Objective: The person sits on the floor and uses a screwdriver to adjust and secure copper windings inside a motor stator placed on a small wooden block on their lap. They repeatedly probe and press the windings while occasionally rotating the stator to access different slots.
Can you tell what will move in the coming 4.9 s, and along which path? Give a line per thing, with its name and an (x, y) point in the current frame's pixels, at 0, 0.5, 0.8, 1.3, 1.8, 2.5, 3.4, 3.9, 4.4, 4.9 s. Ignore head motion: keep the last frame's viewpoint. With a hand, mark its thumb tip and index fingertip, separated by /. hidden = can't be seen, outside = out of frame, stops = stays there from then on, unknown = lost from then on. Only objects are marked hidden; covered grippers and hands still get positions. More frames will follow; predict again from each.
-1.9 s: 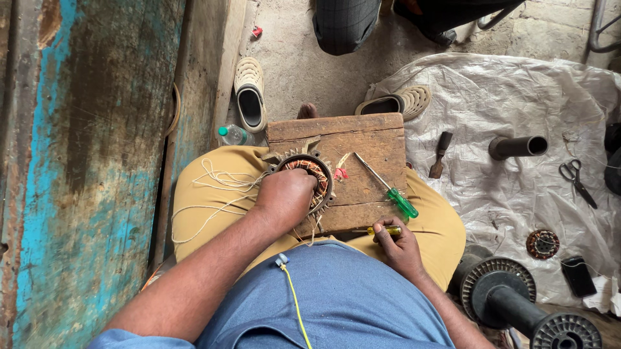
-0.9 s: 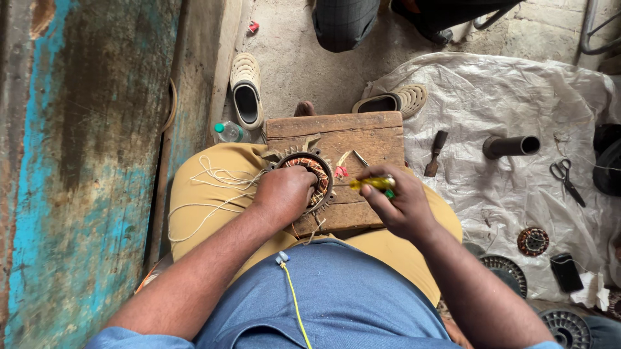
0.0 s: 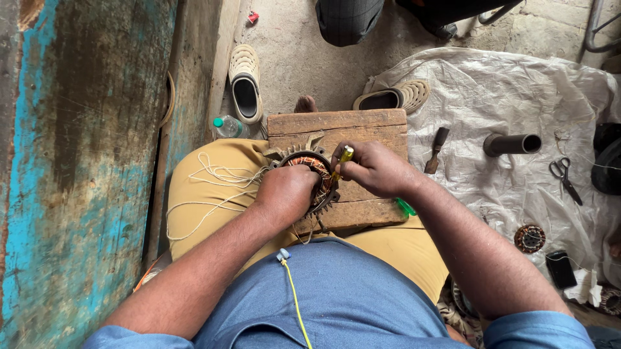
left hand: (305, 189)/(308, 188) (305, 191)/(307, 189) (303, 192)/(306, 192) (304, 192)/(307, 193) (304, 190)/(308, 189) (306, 188)/(310, 189) (308, 187)/(313, 176) stops
right hand: (339, 168)/(336, 166) (335, 153)/(334, 160) (335, 150)/(338, 160) (347, 155)/(347, 161) (341, 172)/(342, 167) (327, 179)/(333, 169) (343, 166)/(344, 161) (340, 176)/(340, 166) stops

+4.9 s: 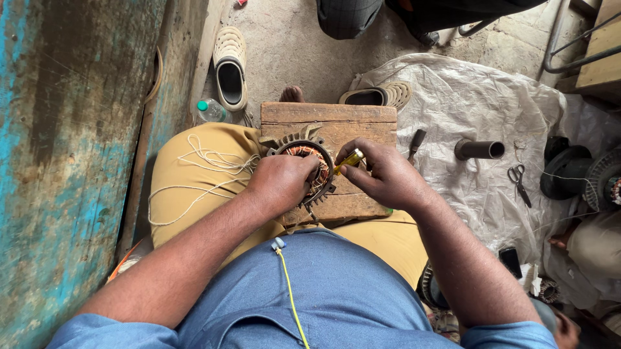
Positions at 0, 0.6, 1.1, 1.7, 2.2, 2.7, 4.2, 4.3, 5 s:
yellow-handled screwdriver: (343, 164) (338, 158) (340, 155) (340, 150) (339, 147) (340, 148) (358, 186) (351, 187) (359, 201)
right hand: (344, 171)/(342, 159) (338, 161)/(341, 144) (340, 153)/(344, 135) (342, 147)/(344, 133) (341, 141)/(345, 128) (343, 140)/(345, 129) (342, 186)/(347, 179) (343, 189)/(343, 184) (359, 208)/(364, 199)

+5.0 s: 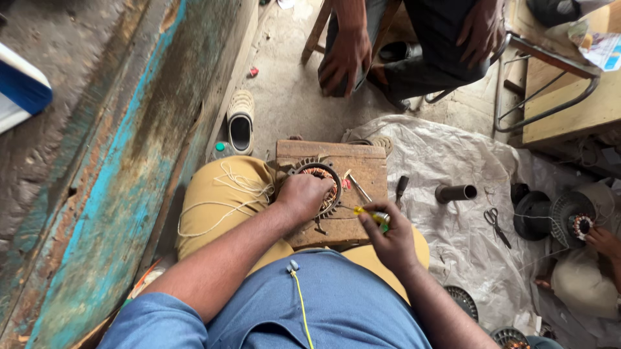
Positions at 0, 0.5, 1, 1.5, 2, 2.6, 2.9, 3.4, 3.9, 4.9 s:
yellow-handled screwdriver: (363, 212) (352, 221) (360, 220) (351, 221) (346, 225) (334, 215) (336, 216) (338, 217) (342, 220) (346, 216)
right hand: (363, 218)/(368, 211) (346, 226)/(351, 217) (356, 223)/(361, 215) (345, 225)/(349, 217) (341, 229)/(342, 219) (333, 240)/(328, 221) (336, 242)/(330, 221) (341, 240)/(334, 221) (345, 240)/(339, 223) (346, 227)/(343, 216)

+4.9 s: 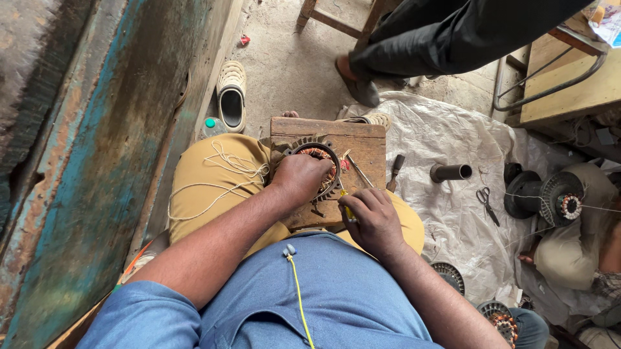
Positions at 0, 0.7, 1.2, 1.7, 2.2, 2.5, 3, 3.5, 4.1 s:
yellow-handled screwdriver: (345, 200) (356, 188) (353, 186) (366, 188) (363, 163) (360, 159) (358, 161) (353, 158) (346, 154)
right hand: (344, 211)/(342, 199) (350, 190)/(349, 178) (339, 191)/(344, 175) (357, 190)/(357, 176) (359, 168)/(357, 163) (354, 163)/(352, 162) (352, 164)/(349, 162) (350, 159)/(346, 164) (340, 153)/(344, 155)

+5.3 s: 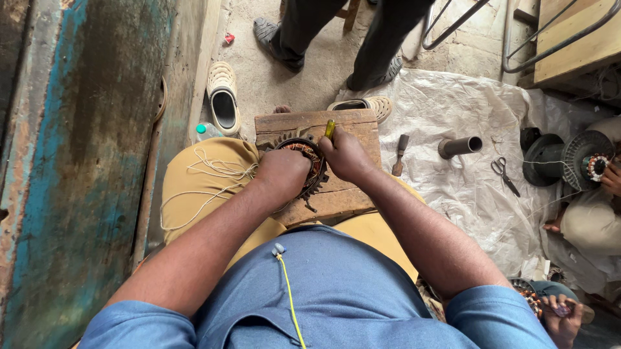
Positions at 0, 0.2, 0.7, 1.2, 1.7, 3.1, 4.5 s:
yellow-handled screwdriver: (327, 138) (329, 136) (329, 134) (337, 145) (320, 175) (350, 166) (342, 165)
right hand: (322, 138)/(332, 143) (322, 137)/(328, 139) (323, 136)/(327, 138) (337, 156)/(338, 155) (319, 183)/(323, 170) (342, 164)/(342, 166) (338, 166)/(339, 162)

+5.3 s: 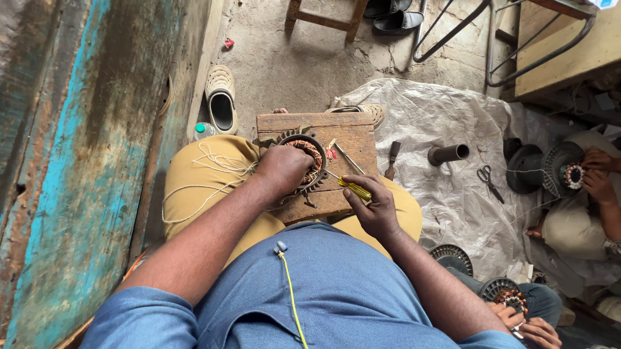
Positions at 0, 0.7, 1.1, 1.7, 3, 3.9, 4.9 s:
yellow-handled screwdriver: (351, 186) (350, 180) (346, 175) (345, 174) (334, 166) (337, 176) (349, 170)
right hand: (346, 192)/(345, 179) (343, 183)/(343, 175) (341, 179)/(343, 171) (341, 178)/(344, 170) (326, 171)/(333, 160) (332, 181)/(336, 168) (345, 174)/(350, 164)

